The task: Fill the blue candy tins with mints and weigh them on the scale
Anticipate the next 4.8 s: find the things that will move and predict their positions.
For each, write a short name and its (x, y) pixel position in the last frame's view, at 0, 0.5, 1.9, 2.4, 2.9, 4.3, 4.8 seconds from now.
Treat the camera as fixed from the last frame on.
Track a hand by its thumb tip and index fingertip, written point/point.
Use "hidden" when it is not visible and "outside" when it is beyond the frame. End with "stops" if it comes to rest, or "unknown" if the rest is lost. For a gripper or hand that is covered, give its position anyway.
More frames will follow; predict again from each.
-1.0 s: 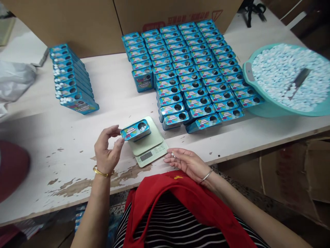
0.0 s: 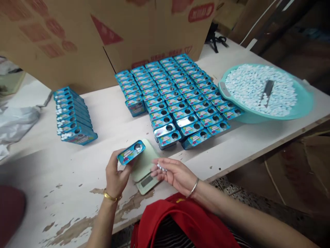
blue candy tin: (132, 154) (136, 110) (139, 110) stops
handful of white mints: (162, 169) (167, 171) (181, 183) (176, 182) (165, 178) (170, 162) (171, 169)
left hand: (131, 158)/(125, 148) (138, 116)/(128, 110) (106, 161)/(102, 158) (114, 176)/(109, 168) (121, 171)/(118, 162) (115, 176)/(114, 173) (136, 183)/(122, 163)
right hand: (157, 162)/(154, 162) (164, 165)/(160, 166) (176, 177)/(172, 178) (170, 175)/(168, 177) (163, 174)/(161, 174) (159, 152)/(159, 160) (159, 158)/(159, 168)

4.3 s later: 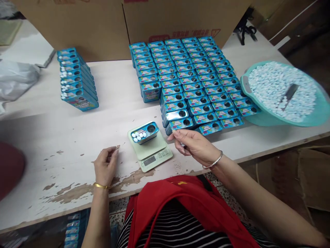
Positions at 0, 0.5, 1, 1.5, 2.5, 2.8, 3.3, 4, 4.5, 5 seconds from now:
blue candy tin: (145, 134) (145, 134) (145, 134) (145, 132) (152, 97) stops
blue candy tin: (80, 99) (80, 99) (80, 99) (80, 99) (80, 96) (87, 103) (150, 134) (144, 136) stops
handful of white mints: (181, 143) (180, 151) (183, 152) (188, 158) (187, 155) (188, 157) (189, 159) (186, 156) (183, 139) (150, 130)
left hand: (118, 151)/(116, 148) (142, 158)/(132, 136) (154, 145)/(154, 125) (147, 141)/(141, 122) (93, 102)/(78, 93) (94, 105)/(87, 105) (157, 136)/(151, 133) (117, 154)/(112, 151) stops
right hand: (173, 131)/(169, 141) (170, 138)/(167, 148) (174, 139)/(168, 149) (181, 145)/(176, 154) (180, 145)/(175, 153) (181, 146)/(176, 153) (182, 148)/(178, 155) (183, 158)/(177, 156) (173, 141)/(171, 143) (148, 132)/(148, 133)

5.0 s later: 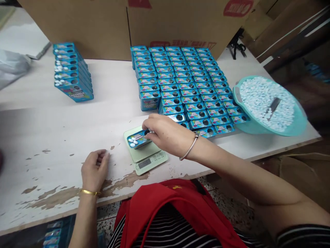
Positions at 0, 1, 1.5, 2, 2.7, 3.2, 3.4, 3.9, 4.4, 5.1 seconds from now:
few white mints: hidden hidden hidden (267, 97) (221, 113) (171, 131) (178, 134) (155, 137) hidden hidden
left hand: (109, 154)/(106, 151) (152, 162)/(154, 137) (150, 155)/(151, 133) (117, 169)/(114, 159) (118, 172)/(114, 162) (118, 172)/(114, 162) (119, 171)/(115, 162) (118, 171)/(115, 161) (127, 164)/(114, 148) (141, 105)/(134, 87)
right hand: (146, 134)/(146, 135) (246, 103)/(254, 101) (248, 105)/(254, 113) (261, 92)/(265, 101) (149, 134)/(142, 137) (165, 120)/(162, 119) (180, 132)/(178, 130) (159, 135)/(161, 137) (164, 136)/(164, 137) (164, 152)/(162, 156)

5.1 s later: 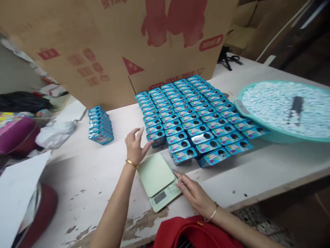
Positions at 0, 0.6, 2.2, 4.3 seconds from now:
blue candy tin: (101, 137) (101, 140) (122, 184) (122, 184)
left hand: (149, 140)/(141, 128) (103, 141)/(102, 142) (114, 207)/(105, 193) (117, 214)/(111, 206)
right hand: (177, 184)/(177, 188) (150, 187)/(153, 191) (130, 193)/(131, 189) (219, 109)/(217, 118)

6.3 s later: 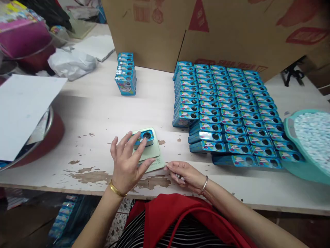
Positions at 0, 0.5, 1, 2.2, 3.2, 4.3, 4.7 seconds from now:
blue candy tin: (144, 138) (142, 137) (187, 124) stops
blue candy tin: (126, 85) (126, 85) (126, 85) (147, 135) (140, 137) stops
handful of white mints: (181, 178) (185, 177) (186, 173) (187, 180) (173, 150) (180, 156) (179, 167)
left hand: (152, 157)/(150, 139) (149, 152)/(148, 134) (190, 129)/(191, 119) (152, 138)/(146, 136) (119, 151)/(117, 145) (117, 157)/(116, 153) (126, 152)/(122, 137)
right hand: (167, 165)/(165, 170) (175, 165)/(171, 171) (178, 162)/(172, 168) (178, 170)/(174, 173) (165, 148)/(161, 148) (174, 149)/(170, 147) (173, 156)/(172, 160)

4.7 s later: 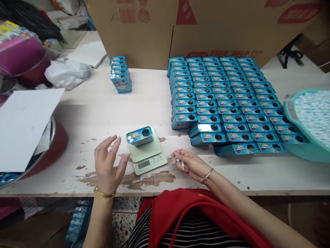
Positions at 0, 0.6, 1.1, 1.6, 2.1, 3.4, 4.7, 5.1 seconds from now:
blue candy tin: (140, 136) (140, 136) (140, 136) (140, 136) (140, 136) (140, 136) (183, 127) (180, 126)
handful of white mints: (181, 163) (155, 135) (155, 134) hidden hidden hidden hidden hidden
left hand: (127, 153)/(122, 139) (139, 149)/(137, 132) (129, 145)/(123, 131) (119, 164)/(114, 158) (119, 164)/(114, 157) (134, 156)/(130, 143) (187, 132)/(189, 122) (132, 82)/(125, 71)
right hand: (173, 153)/(173, 156) (151, 131)/(148, 136) (153, 129)/(150, 132) (147, 127)/(143, 129) (142, 130)/(134, 127) (182, 158)/(179, 162) (185, 153)/(181, 158) (179, 153)/(178, 161)

